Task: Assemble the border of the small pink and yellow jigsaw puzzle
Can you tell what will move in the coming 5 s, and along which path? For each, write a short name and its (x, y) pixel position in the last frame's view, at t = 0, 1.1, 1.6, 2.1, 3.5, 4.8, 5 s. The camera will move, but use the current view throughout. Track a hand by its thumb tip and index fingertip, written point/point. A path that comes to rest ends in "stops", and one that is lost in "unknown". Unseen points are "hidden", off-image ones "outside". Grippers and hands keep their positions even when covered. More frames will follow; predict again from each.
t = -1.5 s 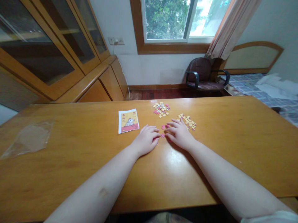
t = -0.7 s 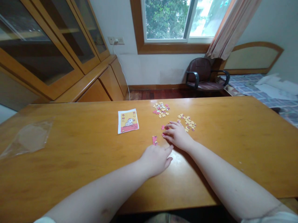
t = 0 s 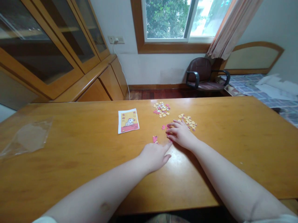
right hand: (167, 136)/(166, 134) (168, 136)/(169, 135) (169, 135)/(169, 135) (175, 114)/(172, 112) (172, 121)/(172, 123) (168, 135)/(169, 133) (169, 135)/(169, 134)

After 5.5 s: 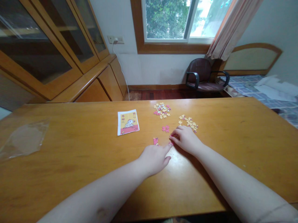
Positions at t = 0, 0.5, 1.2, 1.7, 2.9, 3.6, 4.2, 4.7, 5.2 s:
right hand: (171, 137)/(172, 137) (171, 138)/(172, 137) (172, 140)/(173, 138) (174, 135)/(170, 134) (171, 139)/(169, 140) (171, 140)/(168, 139) (172, 140)/(169, 140) (171, 139)/(170, 139) (182, 130)/(177, 131)

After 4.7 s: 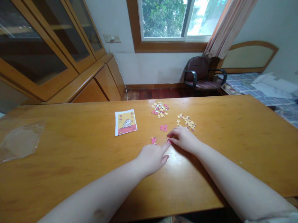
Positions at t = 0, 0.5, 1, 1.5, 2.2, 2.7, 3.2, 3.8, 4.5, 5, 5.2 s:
pink and yellow puzzle piece: hidden (173, 132) (172, 133) (171, 135) (168, 136) stops
right hand: (169, 139)/(168, 138) (179, 129)/(175, 130) (173, 133)/(172, 133) (172, 135)/(174, 135) (171, 137)/(169, 137) (171, 137)/(169, 138) (171, 136)/(169, 137) (171, 136)/(169, 137) (173, 138)/(168, 139) stops

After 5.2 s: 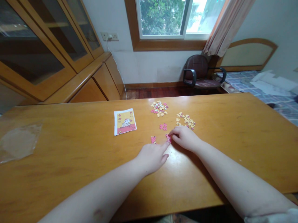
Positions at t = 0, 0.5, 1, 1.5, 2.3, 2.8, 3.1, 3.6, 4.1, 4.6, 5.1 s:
small pink puzzle piece: hidden (165, 125) (165, 125) (165, 125) (165, 125) (168, 126) (171, 127) (173, 128) (174, 130) stops
left hand: (167, 155)/(169, 143) (167, 155)/(168, 145) (156, 145)/(152, 140) (153, 147)/(153, 139) (158, 141)/(156, 134) (158, 143)/(157, 136) (158, 142)/(156, 136) (153, 144)/(149, 132) (149, 141)/(148, 137) (152, 147)/(156, 146) (153, 148)/(157, 148)
right hand: (174, 136)/(169, 137) (172, 138)/(168, 135) (171, 141)/(169, 137) (172, 142)/(169, 137) (166, 138)/(165, 126) (168, 132)/(168, 126) (171, 129)/(173, 128) (175, 128)/(173, 129) (174, 129)/(175, 129) (176, 131)/(176, 131) (175, 132)/(177, 133)

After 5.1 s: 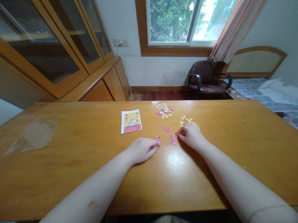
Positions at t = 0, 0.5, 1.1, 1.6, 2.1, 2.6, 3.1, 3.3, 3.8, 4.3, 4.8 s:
small pink puzzle piece: (176, 133) (172, 137) (164, 145) stops
left hand: (157, 148)/(160, 148) (159, 145)/(160, 143) (161, 144)/(161, 148) (161, 141)/(160, 144) (151, 137)/(152, 135) (157, 143)/(157, 135) stops
right hand: (179, 134)/(180, 135) (174, 139)/(175, 141) (165, 146)/(167, 146) (166, 143)/(165, 143) (166, 145)/(167, 145) (165, 145)/(166, 145) (165, 146)/(165, 145) (165, 146)/(166, 145) (165, 148)/(163, 147) (165, 148)/(162, 147) (168, 137)/(166, 133)

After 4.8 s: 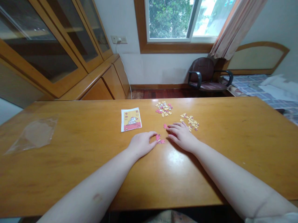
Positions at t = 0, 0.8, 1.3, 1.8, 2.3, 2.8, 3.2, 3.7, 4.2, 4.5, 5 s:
small pink puzzle piece: (168, 129) (166, 136) (166, 139) (168, 141) (169, 141) (169, 141) (170, 141) (170, 140) (170, 140) (170, 141) hidden
right hand: (168, 135)/(166, 130) (167, 138)/(167, 137) (167, 140)/(167, 139) (168, 141)/(169, 141) (171, 140)/(171, 141) (172, 140)/(171, 140) (174, 137)/(174, 138) (173, 140)/(171, 141) (170, 142)/(169, 141) (171, 141)/(170, 141) (167, 141)/(164, 127)

